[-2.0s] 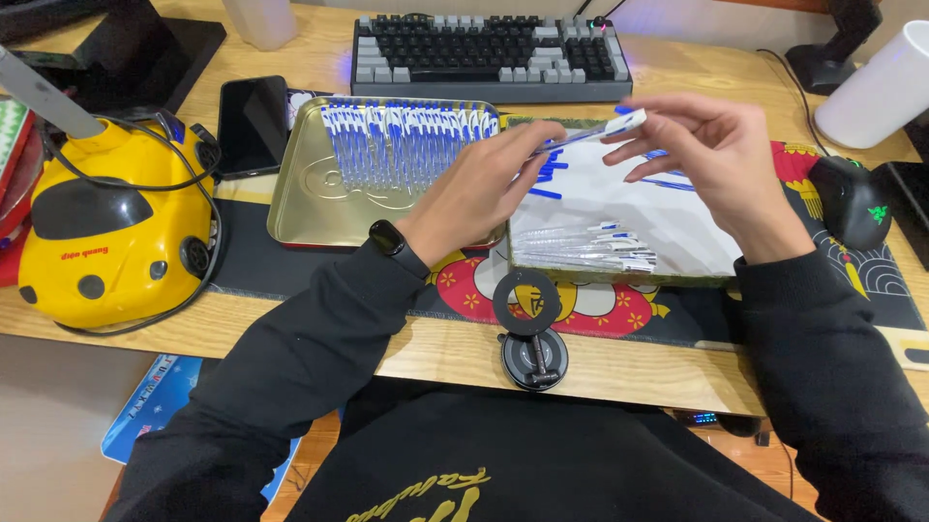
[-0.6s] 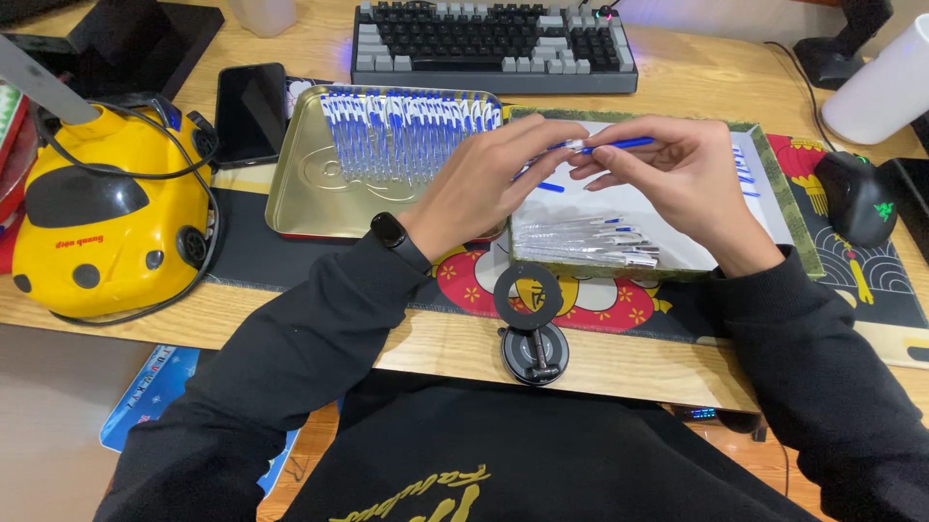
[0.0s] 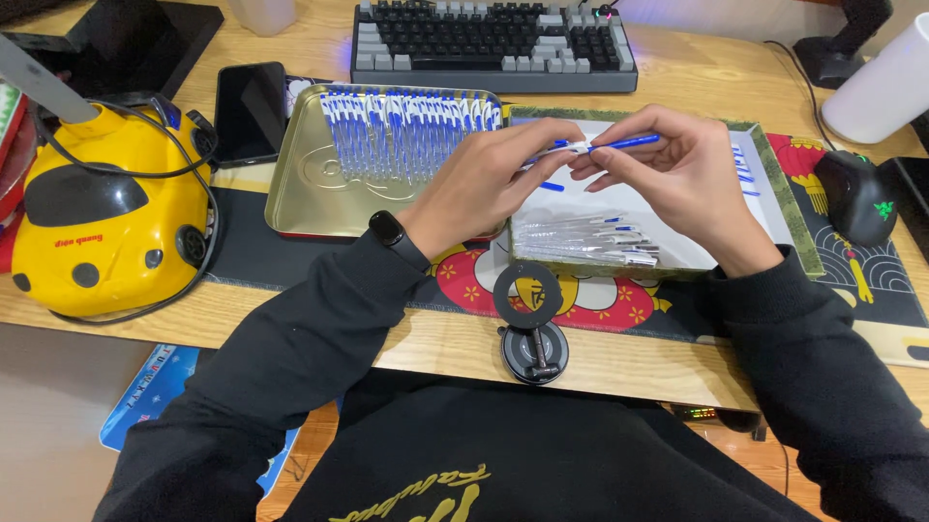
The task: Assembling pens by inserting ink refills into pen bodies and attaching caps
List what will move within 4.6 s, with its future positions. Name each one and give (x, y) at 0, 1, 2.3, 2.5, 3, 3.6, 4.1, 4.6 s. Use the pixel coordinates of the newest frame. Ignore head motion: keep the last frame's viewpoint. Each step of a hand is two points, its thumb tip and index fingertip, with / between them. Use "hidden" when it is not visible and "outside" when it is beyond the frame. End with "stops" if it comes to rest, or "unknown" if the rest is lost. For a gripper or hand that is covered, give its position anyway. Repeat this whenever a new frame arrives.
clear pen with white clip and blue refill: (540, 157) (539, 155) (548, 159) (548, 160) (552, 153) (553, 161) (556, 158) (552, 134)
blue pen plunger cap: (626, 142) (629, 140) (626, 141) (621, 145) (621, 136) (615, 155) (615, 136) (615, 114)
left hand: (565, 156)/(593, 134) (565, 159)/(581, 141) (579, 158)/(592, 144) (581, 159)/(599, 142) (587, 157)/(580, 126) (588, 169)/(575, 166) (578, 156)/(586, 157) (565, 137)/(572, 130)
right hand: (594, 158)/(592, 142) (599, 154)/(594, 143) (626, 134)/(596, 132) (608, 140)/(577, 127) (642, 124)/(571, 144) (624, 153)/(582, 151) (622, 142)/(596, 141) (642, 124)/(601, 134)

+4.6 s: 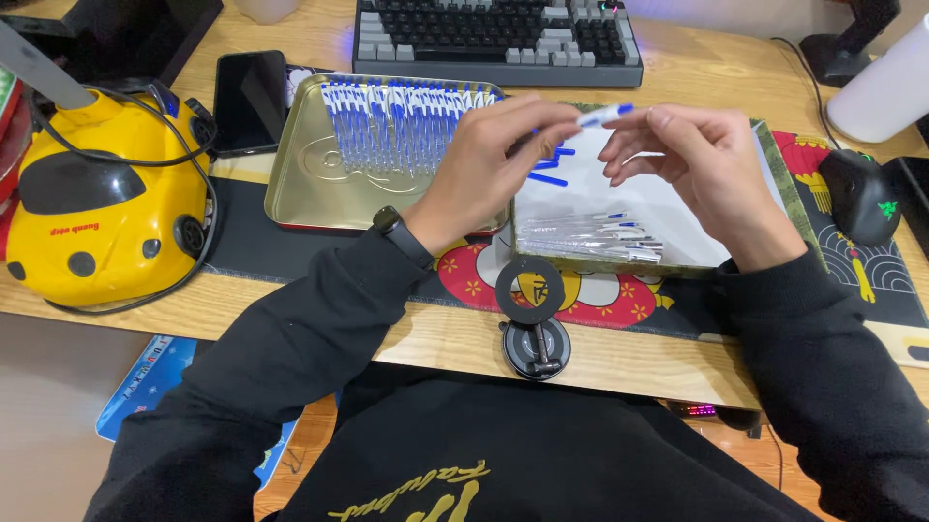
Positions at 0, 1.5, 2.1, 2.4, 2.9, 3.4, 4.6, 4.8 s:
left hand: (572, 131)/(579, 125) (281, 112)/(286, 101) (308, 118)/(310, 117) (332, 114)/(314, 118) (345, 103)/(324, 115) (329, 107)/(325, 116) (334, 98)/(317, 110) (333, 84)/(323, 100)
right hand: (650, 119)/(607, 129) (590, 192)/(582, 200) (590, 197)/(580, 202) (587, 224)/(578, 219) stops

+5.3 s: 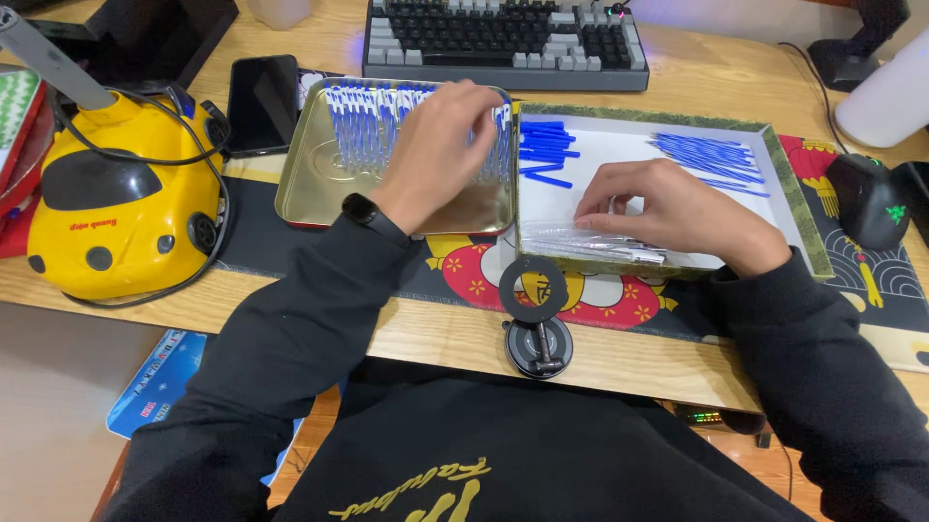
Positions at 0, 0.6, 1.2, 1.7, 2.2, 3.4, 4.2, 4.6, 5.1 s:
clear pen barrel with white clip: (584, 229) (583, 188) (597, 167) (598, 154) (596, 149) (595, 161) stops
left hand: (487, 115)/(500, 106) (535, 148)/(545, 142) (555, 179)/(559, 168) stops
right hand: (582, 227)/(577, 228) (585, 195)/(590, 198) (603, 175)/(604, 171) (709, 135)/(711, 131) (762, 236)/(747, 233) (790, 267)/(781, 272) (783, 259)/(787, 264) (752, 227)/(744, 234) (650, 149)/(641, 146)

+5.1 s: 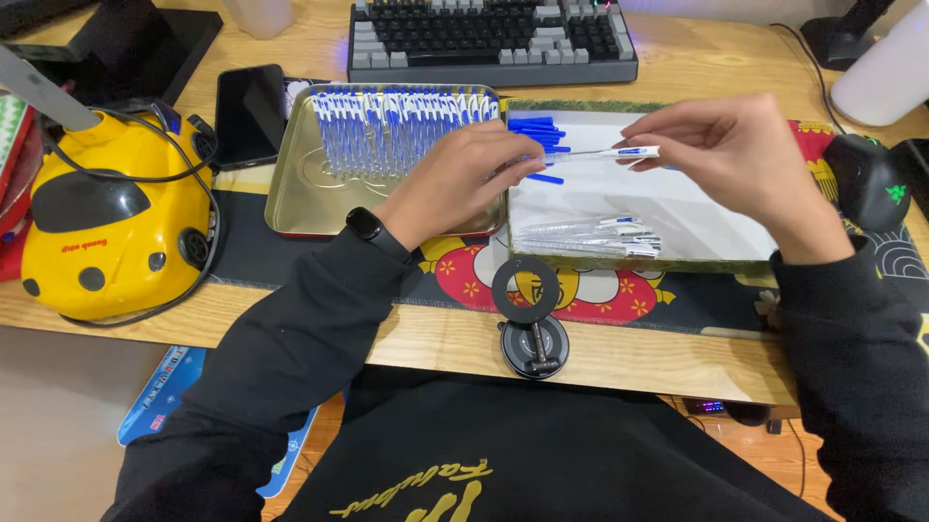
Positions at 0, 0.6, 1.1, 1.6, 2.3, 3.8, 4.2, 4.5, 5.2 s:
clear pen barrel with white clip: (586, 155) (586, 142) (584, 130) (582, 136) (569, 147) (576, 160) stops
left hand: (539, 171)/(543, 164) (535, 165)/(542, 154) (532, 162)/(539, 149) (533, 161)/(537, 152) (527, 152)/(514, 157) (534, 173)/(548, 155) (535, 175)/(545, 163) stops
right hand: (636, 141)/(627, 138) (677, 120)/(665, 120) (674, 117)/(661, 111) (665, 124)/(649, 120) (643, 164)/(622, 147) (620, 171)/(608, 159) (694, 152)/(687, 149) (698, 187)/(691, 180) (707, 175)/(706, 174)

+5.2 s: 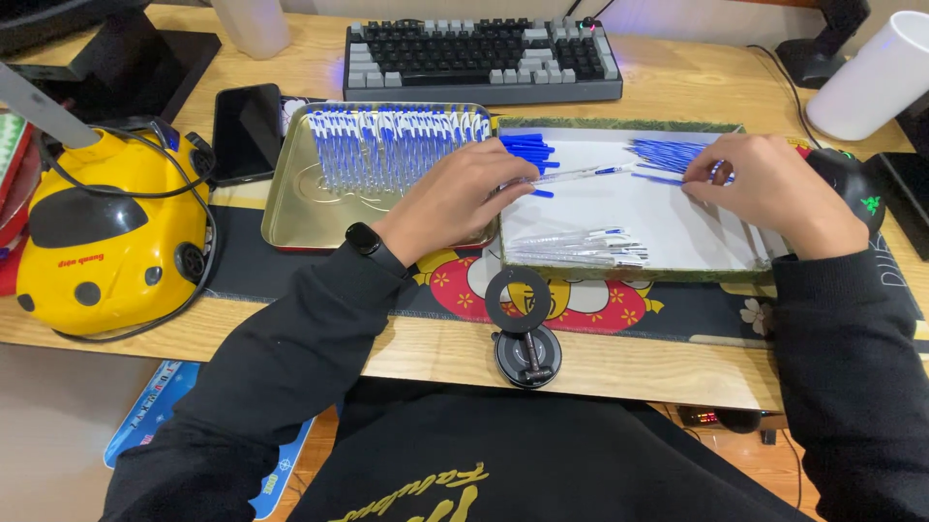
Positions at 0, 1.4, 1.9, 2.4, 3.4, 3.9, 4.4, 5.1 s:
clear pen barrel with white clip: (569, 175) (564, 161) (567, 156) (562, 151) (560, 167) (557, 168) (557, 178) (564, 182)
thin blue ink refill: (688, 183) (662, 141) (721, 113) (724, 105) (662, 147) (560, 168) (557, 178) (561, 184)
right hand: (693, 188)/(692, 187) (635, 155)/(624, 163) (685, 114)/(656, 122) (698, 107)/(666, 121) (626, 161)/(605, 158) (589, 205)/(565, 191) (579, 200)/(562, 188) (550, 202)/(537, 196)

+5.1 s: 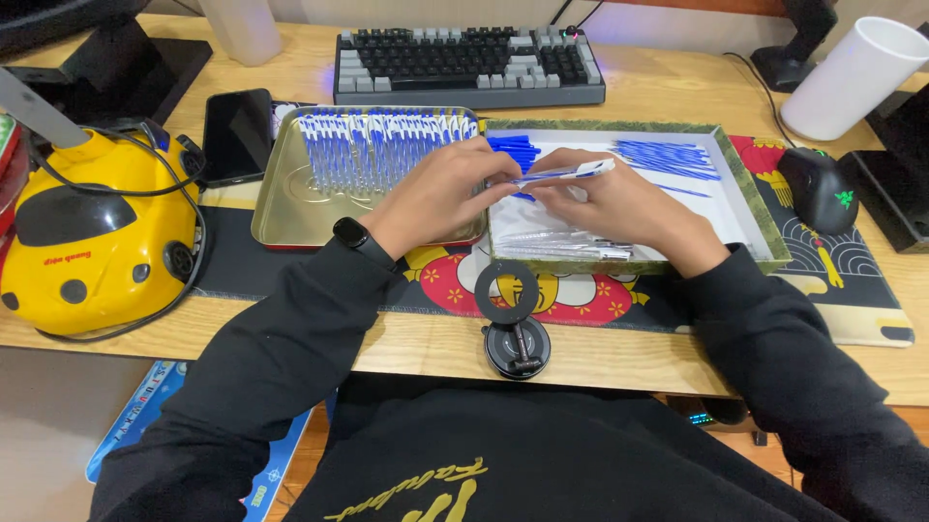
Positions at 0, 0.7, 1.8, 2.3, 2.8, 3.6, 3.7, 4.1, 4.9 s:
clear pen barrel with white clip: (549, 175) (545, 177) (537, 151) (533, 139) (525, 153) (493, 167) stops
thin blue ink refill: (546, 177) (541, 177) (533, 152) (528, 142) (521, 154) hidden hidden hidden hidden
blue pen plunger cap: hidden hidden (574, 125) (562, 117) (564, 134) (565, 145) (561, 149) (557, 158) (550, 158)
left hand: (509, 190)/(517, 184) (508, 191)/(516, 185) (504, 175)/(509, 161) (501, 164)/(509, 147) (523, 174)/(533, 146) (524, 166)/(542, 142) (524, 167)/(536, 146) (528, 172)/(533, 154) (528, 172)/(533, 165)
right hand: (536, 196)/(524, 192) (533, 189)/(535, 176) (592, 119)/(581, 119) (585, 131)/(570, 120) (570, 143)/(558, 135) (557, 152)/(548, 146) (551, 158)/(546, 149) (542, 171)/(539, 158) (550, 166)/(540, 161)

